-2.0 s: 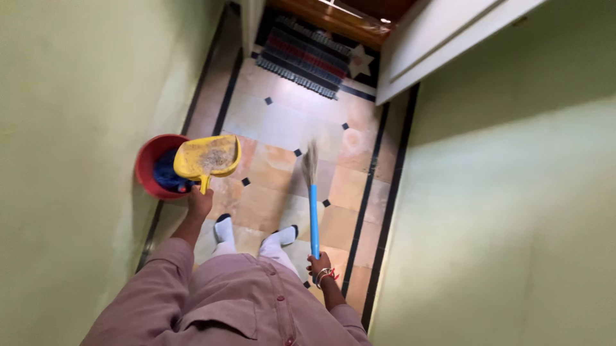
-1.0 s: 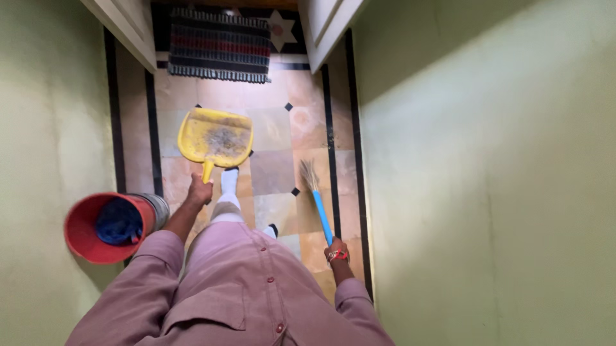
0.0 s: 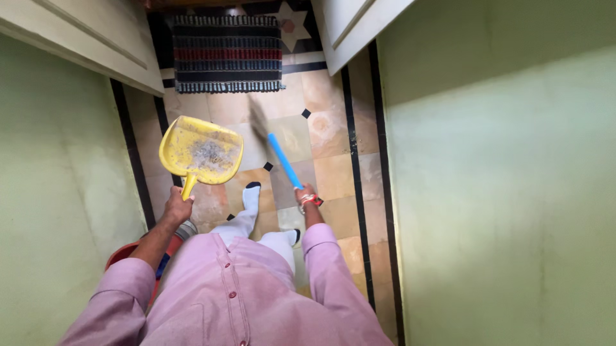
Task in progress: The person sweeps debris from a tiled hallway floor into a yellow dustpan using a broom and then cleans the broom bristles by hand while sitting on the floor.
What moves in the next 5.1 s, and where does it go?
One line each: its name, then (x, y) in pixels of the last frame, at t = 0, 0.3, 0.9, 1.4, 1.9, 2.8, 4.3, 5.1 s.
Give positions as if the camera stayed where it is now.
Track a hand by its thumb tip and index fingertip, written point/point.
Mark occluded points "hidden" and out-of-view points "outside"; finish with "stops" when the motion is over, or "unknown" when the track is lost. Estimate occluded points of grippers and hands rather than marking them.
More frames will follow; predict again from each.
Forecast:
yellow dustpan: (200, 153) (214, 152) (261, 168) (260, 198) (258, 206) (290, 166) (313, 140) (319, 132)
grass broom with blue handle: (274, 143) (319, 146) (303, 192) (346, 228) (353, 244) (339, 240) (360, 205) (344, 203)
left hand: (196, 194)/(183, 189) (203, 194)/(192, 186) (245, 206)/(235, 198) (249, 236)/(238, 226) (248, 243)/(237, 233) (262, 188)/(258, 174) (291, 147)/(290, 140) (300, 131)/(299, 124)
right hand: (292, 182)/(298, 180) (322, 187)/(321, 188) (312, 243)/(322, 238) (347, 272)/(353, 265) (364, 287)/(365, 282) (320, 315)/(329, 307) (332, 250)/(345, 248) (324, 224)/(339, 222)

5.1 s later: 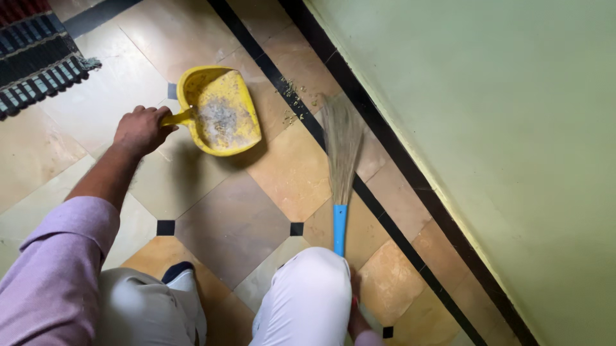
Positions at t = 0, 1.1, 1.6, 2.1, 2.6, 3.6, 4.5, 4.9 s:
yellow dustpan: (218, 111) (229, 129) (229, 130) (228, 130) (228, 131) (220, 131) (218, 129) (215, 128)
grass broom with blue handle: (340, 210) (340, 184) (342, 183) (339, 180) (325, 185) (331, 147) (328, 175) (318, 160)
left hand: (177, 129)/(167, 117) (194, 144)/(192, 133) (193, 145)/(192, 135) (192, 145)/(192, 136) (193, 146)/(193, 139) (185, 148)/(185, 141) (184, 146)/(183, 139) (180, 146)/(180, 140)
right hand: (328, 268)/(351, 247) (334, 207)/(348, 193) (337, 209)/(352, 193) (334, 198)/(348, 181) (325, 211)/(336, 191) (338, 173)/(344, 149) (325, 199)/(338, 182) (324, 186)/(331, 162)

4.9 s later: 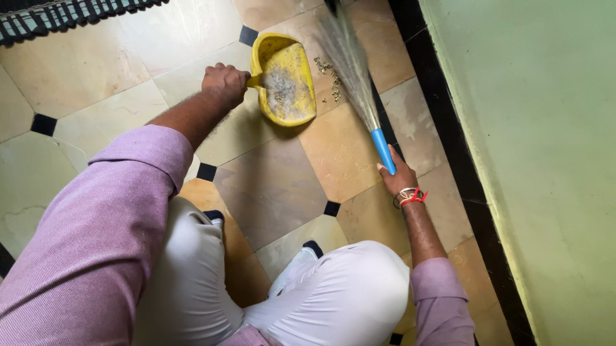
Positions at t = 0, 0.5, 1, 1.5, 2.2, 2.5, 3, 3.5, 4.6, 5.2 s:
yellow dustpan: (282, 80) (282, 80) (280, 84) (280, 86) (280, 87) (278, 88) (277, 86) (272, 84) stops
grass broom with blue handle: (379, 138) (385, 146) (370, 173) (334, 155) (384, 156) (348, 160) (376, 155) (372, 150) (424, 209) (346, 180)
left hand: (244, 90)/(245, 85) (240, 89)/(245, 85) (235, 93)/(244, 89) (242, 96)/(246, 91) (242, 98)/(242, 92) (239, 99)/(242, 94) (239, 98)/(240, 87) (232, 97)/(232, 92) (229, 98)/(229, 92) (227, 101)/(229, 93)
right hand: (379, 167)/(391, 143) (387, 175)/(398, 150) (359, 198)/(375, 186) (332, 184)/(343, 165) (373, 183)/(388, 166) (342, 188)/(355, 171) (372, 184)/(384, 165) (368, 178)/(383, 159) (413, 234)/(434, 220) (333, 204)/(351, 191)

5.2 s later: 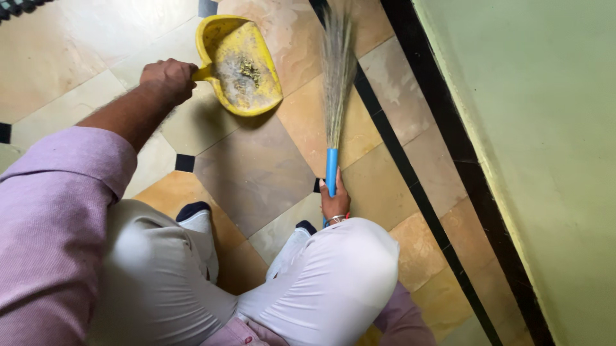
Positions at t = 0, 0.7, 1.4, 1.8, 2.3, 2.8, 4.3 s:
yellow dustpan: (238, 66) (238, 67) (234, 69) (234, 69) (237, 89) (238, 98) (219, 84)
grass broom with blue handle: (332, 156) (360, 133) (326, 129) (349, 139) (409, 224) (363, 214) (347, 123)
left hand: (194, 86)/(195, 76) (196, 86)/(196, 78) (190, 88)/(191, 80) (189, 88)/(188, 80) (180, 97)/(190, 91) (184, 109)/(191, 102) (173, 107)/(175, 101)
right hand: (321, 182)/(339, 166) (356, 164)/(371, 143) (327, 160)/(339, 136) (345, 168)/(360, 146) (386, 246)/(404, 236) (344, 260)/(360, 249) (344, 155)/(359, 134)

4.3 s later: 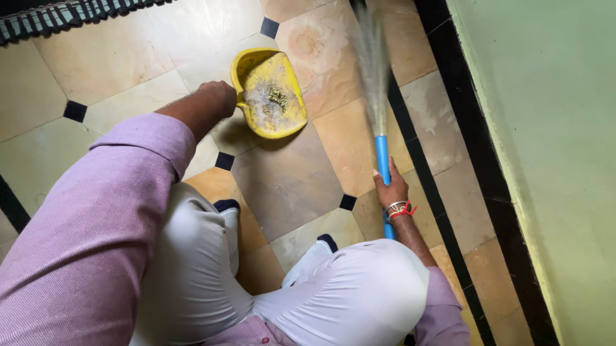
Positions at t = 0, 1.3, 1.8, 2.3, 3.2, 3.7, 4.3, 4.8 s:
yellow dustpan: (268, 93) (259, 91) (259, 90) (259, 85) (247, 70) (255, 83) (253, 86) (255, 79)
grass broom with blue handle: (381, 144) (360, 133) (366, 138) (413, 111) (360, 126) (416, 148) (334, 166) (390, 137)
left hand: (224, 109)/(226, 104) (224, 107)/(223, 103) (223, 107)/(223, 103) (212, 113)/(211, 106) (206, 103)/(205, 95) (209, 108)/(211, 101) (206, 112)/(209, 102) (204, 97)/(207, 94)
right hand: (375, 174)/(391, 156) (359, 162)/(371, 143) (373, 170)/(375, 149) (408, 140)/(427, 120) (376, 159)/(374, 135) (403, 177)/(424, 159) (341, 200)/(346, 178) (382, 171)/(396, 152)

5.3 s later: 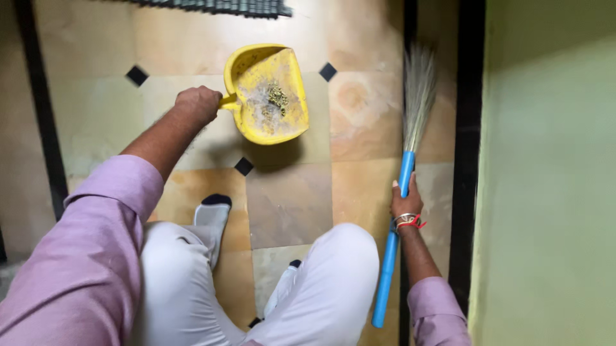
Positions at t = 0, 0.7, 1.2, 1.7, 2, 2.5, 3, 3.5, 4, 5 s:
yellow dustpan: (266, 94) (92, 179) (118, 212) (108, 217) (126, 229) (134, 231) (143, 231) (141, 229) (141, 226) (139, 224)
grass broom with blue handle: (406, 168) (294, 165) (347, 152) (403, 165) (330, 145) (239, 180) (287, 181) (239, 185) (238, 155) (292, 187)
left hand: (210, 110)/(217, 105) (79, 249)/(66, 240) (113, 268)/(101, 257) (110, 269)/(94, 263) (124, 279)/(111, 273) (127, 270)/(122, 263) (131, 272)/(127, 265) (129, 266)/(131, 261) (125, 262)/(128, 257) (123, 262)/(125, 256)
right hand: (394, 182)/(415, 170) (296, 186)/(301, 163) (343, 176)/(350, 166) (392, 175)/(404, 164) (328, 166)/(333, 153) (257, 202)/(257, 180) (294, 205)/(299, 184) (254, 211)/(257, 187) (251, 175)/(249, 150) (302, 213)/(307, 191)

